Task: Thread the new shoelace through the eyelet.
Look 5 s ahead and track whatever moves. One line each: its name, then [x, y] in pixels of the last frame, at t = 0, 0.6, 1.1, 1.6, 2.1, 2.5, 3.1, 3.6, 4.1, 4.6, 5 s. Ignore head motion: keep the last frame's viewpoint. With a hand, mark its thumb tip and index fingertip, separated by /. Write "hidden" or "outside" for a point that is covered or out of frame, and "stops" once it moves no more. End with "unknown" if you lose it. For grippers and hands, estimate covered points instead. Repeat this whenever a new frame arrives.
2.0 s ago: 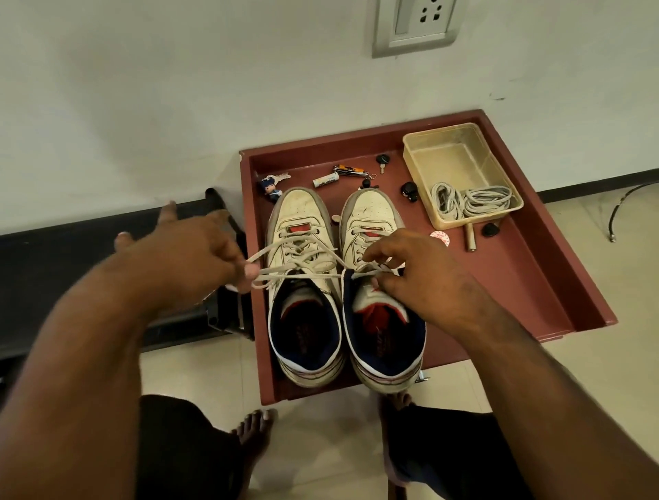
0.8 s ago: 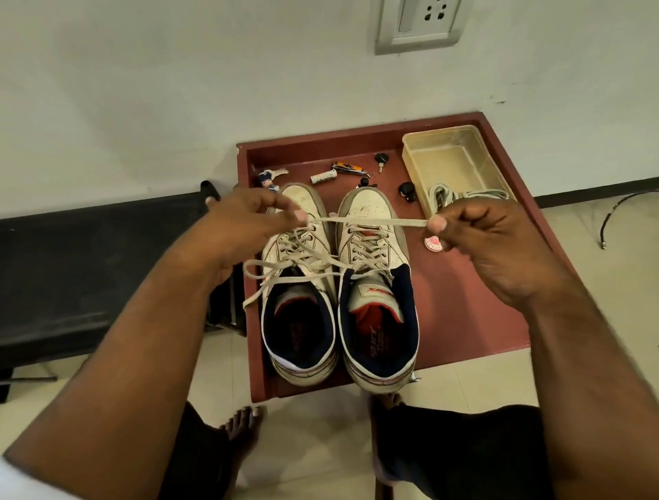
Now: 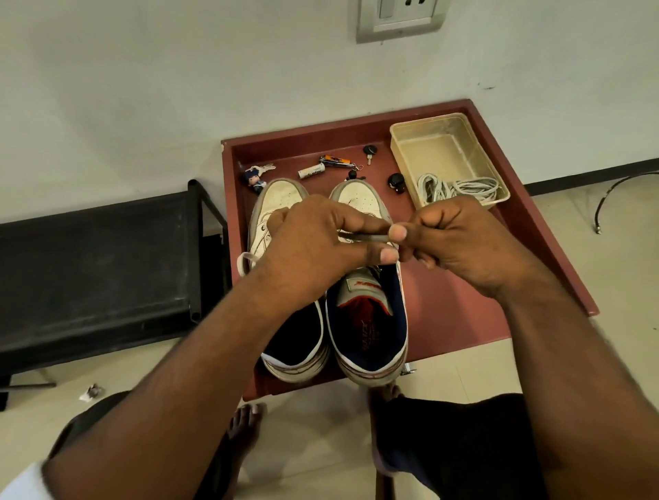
white shoelace: [373, 238] [371, 260] [384, 255] [386, 249] [404, 264] [406, 258] [383, 266] [391, 264] [378, 284] [383, 314] [413, 331]
left hand: [408, 250]/[411, 217] [375, 268]/[375, 271] [379, 267]/[382, 266] [380, 282]/[368, 299] [356, 269]/[335, 223] [349, 274]/[324, 270] [334, 260]/[316, 288] [293, 246]/[304, 259] [280, 198]/[287, 218] outside unknown
right hand: [389, 226]/[401, 255] [402, 279]/[390, 274] [399, 279]/[388, 273] [397, 276]/[388, 273] [477, 249]/[471, 233] [530, 265]/[529, 258] [414, 259]/[404, 270] [463, 255]/[438, 255] [441, 219]/[415, 223] unknown

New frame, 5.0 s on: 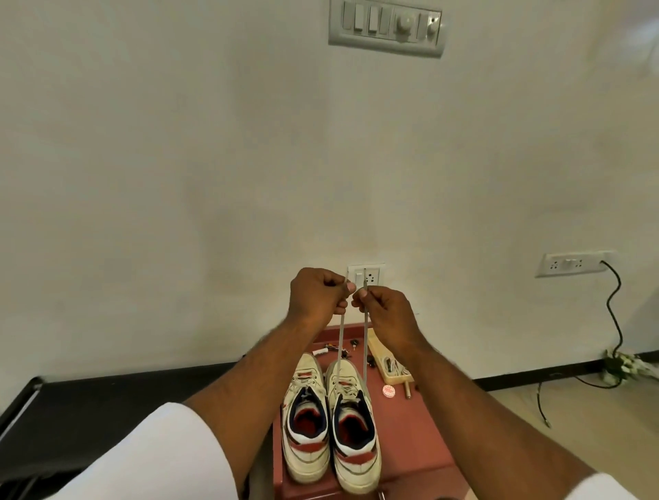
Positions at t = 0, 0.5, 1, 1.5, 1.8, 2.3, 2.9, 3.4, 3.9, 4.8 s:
white shoelace: [353, 356] [354, 338] [350, 327] [353, 338] [349, 340] [352, 354] [353, 366] [346, 389] [353, 392] [347, 388]
left hand: [350, 284]/[348, 287] [351, 261]/[343, 255] [350, 263]/[354, 276] [350, 270]/[354, 286] [344, 291]/[348, 298] [353, 346]/[346, 326] [294, 364]/[294, 364] [326, 384]/[333, 379] [321, 376]/[317, 377] [328, 383]/[329, 388]
right hand: [362, 288]/[351, 299] [362, 270]/[366, 268] [353, 275]/[353, 268] [355, 286]/[353, 284] [356, 296]/[349, 294] [360, 330]/[353, 332] [405, 352]/[401, 349] [375, 408]/[358, 392] [403, 396]/[399, 391] [357, 386]/[367, 379]

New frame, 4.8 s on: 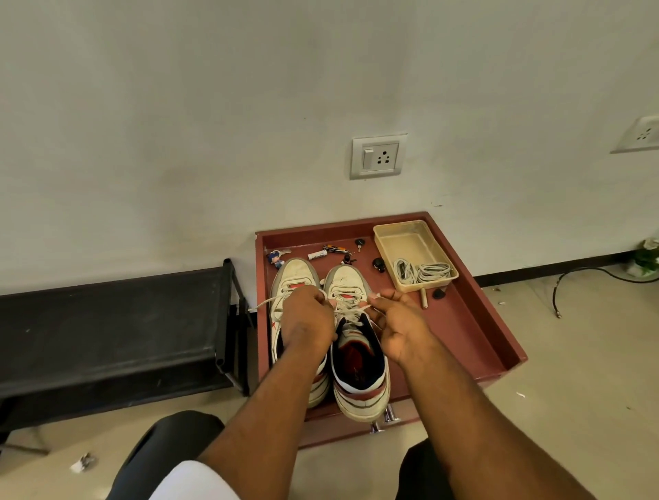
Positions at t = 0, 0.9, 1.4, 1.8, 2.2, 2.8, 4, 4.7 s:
white shoelace: [350, 307] [350, 307] [350, 276] [353, 260] [347, 255] [330, 241] [347, 299] [353, 288]
left hand: [325, 301]/[326, 309] [295, 209]/[292, 212] [336, 183]/[333, 182] [362, 172]/[358, 173] [349, 159]/[344, 159] [310, 150]/[302, 139] [341, 301]/[326, 301] [345, 284]/[348, 273]
right hand: [364, 304]/[377, 295] [399, 223]/[421, 191] [365, 212]/[380, 160] [360, 197]/[388, 110] [352, 189]/[378, 122] [335, 283]/[327, 284] [373, 312]/[376, 312] [361, 288]/[355, 273]

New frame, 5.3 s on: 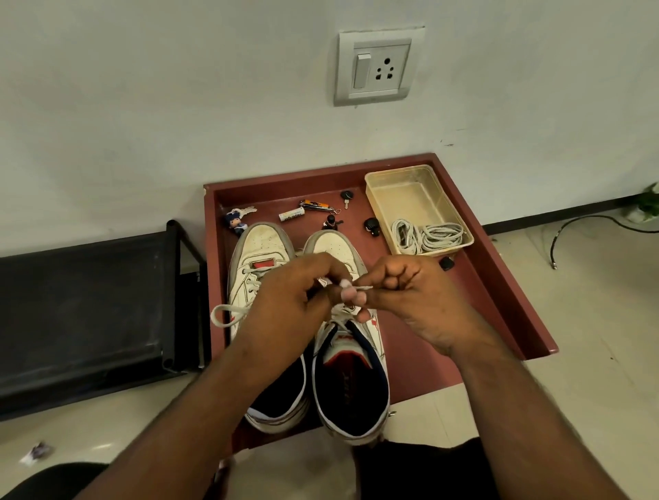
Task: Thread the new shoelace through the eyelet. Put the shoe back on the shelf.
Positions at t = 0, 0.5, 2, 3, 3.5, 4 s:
white sneaker (right foot): [348, 342] [348, 342] [348, 342] outside outside outside
white sneaker (left foot): [266, 328] [266, 328] [266, 328] hidden outside outside
white shoelace: [346, 301] [345, 304] [332, 317] hidden hidden outside
left hand: [351, 286]/[352, 283] [351, 257]/[341, 257] [311, 341]/[277, 315] unknown
right hand: [354, 301]/[355, 293] [348, 295]/[358, 297] [376, 358]/[395, 294] unknown

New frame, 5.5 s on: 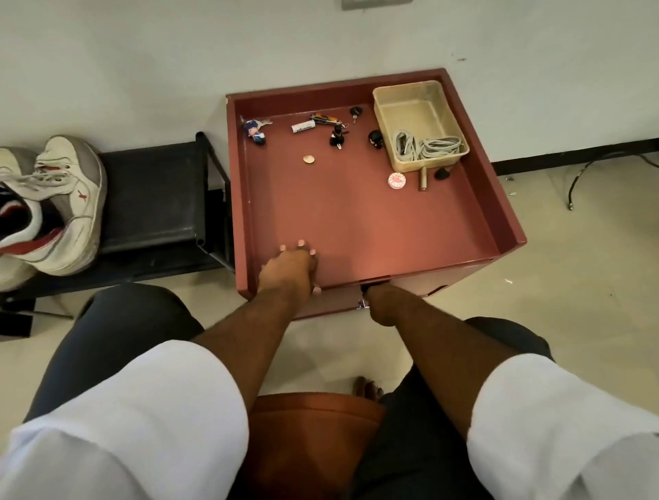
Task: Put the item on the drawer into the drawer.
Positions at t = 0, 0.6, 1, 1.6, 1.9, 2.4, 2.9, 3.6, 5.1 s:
red-brown drawer: [355, 296] [369, 311] [369, 330] [377, 334] stops
round pink and white cap: [396, 180] [396, 180] [396, 180] [396, 180] [398, 185] [388, 329] [382, 330] [375, 332] [375, 332]
small metal cylinder: [423, 178] [423, 178] [423, 178] [423, 178] [423, 176] [434, 324] [445, 333] stops
black-headed key: [442, 173] [442, 173] [442, 173] [442, 173] [442, 173] [442, 173] [442, 173] [444, 171] [403, 326]
left hand: [312, 286]/[307, 250] [315, 289]/[308, 250] [313, 287]/[307, 253] [409, 184]/[390, 171] [402, 186]/[395, 183] [390, 329]/[396, 314] [410, 324]/[413, 321] [374, 149]/[379, 124] [351, 322]/[350, 288]
right hand: [377, 310]/[368, 289] [379, 317]/[379, 317] [379, 347]/[381, 337] [433, 177]/[432, 181] [425, 180]/[432, 181] [444, 324]/[443, 322] [440, 311]/[434, 309] [428, 173]/[443, 162] [405, 324]/[394, 312]

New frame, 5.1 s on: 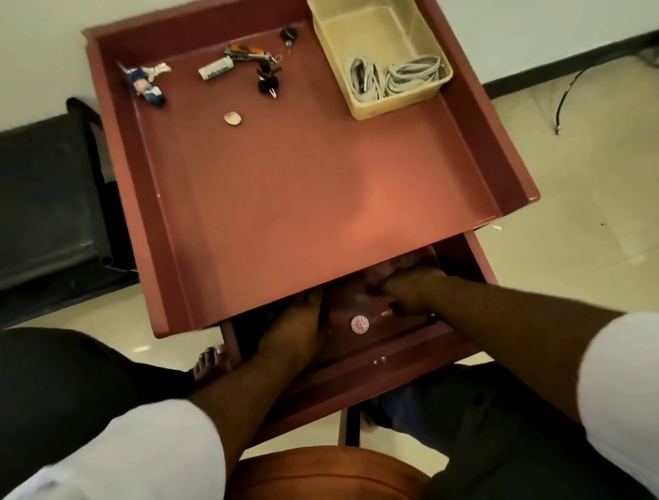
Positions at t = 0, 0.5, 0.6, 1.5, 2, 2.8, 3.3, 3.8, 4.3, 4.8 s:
small coin: [233, 119] [233, 119] [233, 119] [312, 343] [313, 340] [314, 336] [314, 336] [314, 336] [314, 336] hidden
bunch of black keys: [268, 79] [268, 79] [268, 79] [337, 305] [334, 300] [341, 307] stops
white battery: [216, 68] [216, 68] [216, 68] [216, 68] [216, 68] [216, 68] [222, 62] [279, 268] hidden hidden
orange and silver nail clipper: [249, 54] [249, 54] [249, 54] [249, 54] [249, 54] [249, 54] [242, 54] [299, 228] hidden hidden
left hand: [329, 321]/[321, 278] [220, 130]/[210, 106] [227, 107]/[211, 80] [315, 338]/[302, 348] [297, 319]/[300, 321] [222, 124]/[231, 116] [219, 67]/[210, 59] [274, 276]/[268, 275] [292, 344]/[295, 332] [307, 339]/[310, 331]
right hand: [394, 311]/[379, 296] [274, 155]/[267, 146] [275, 103]/[265, 67] [340, 319]/[327, 305] [348, 309]/[333, 304] [291, 154]/[280, 156] [255, 54]/[261, 57] [319, 243]/[315, 241] [382, 292]/[375, 284] [373, 306]/[375, 310]

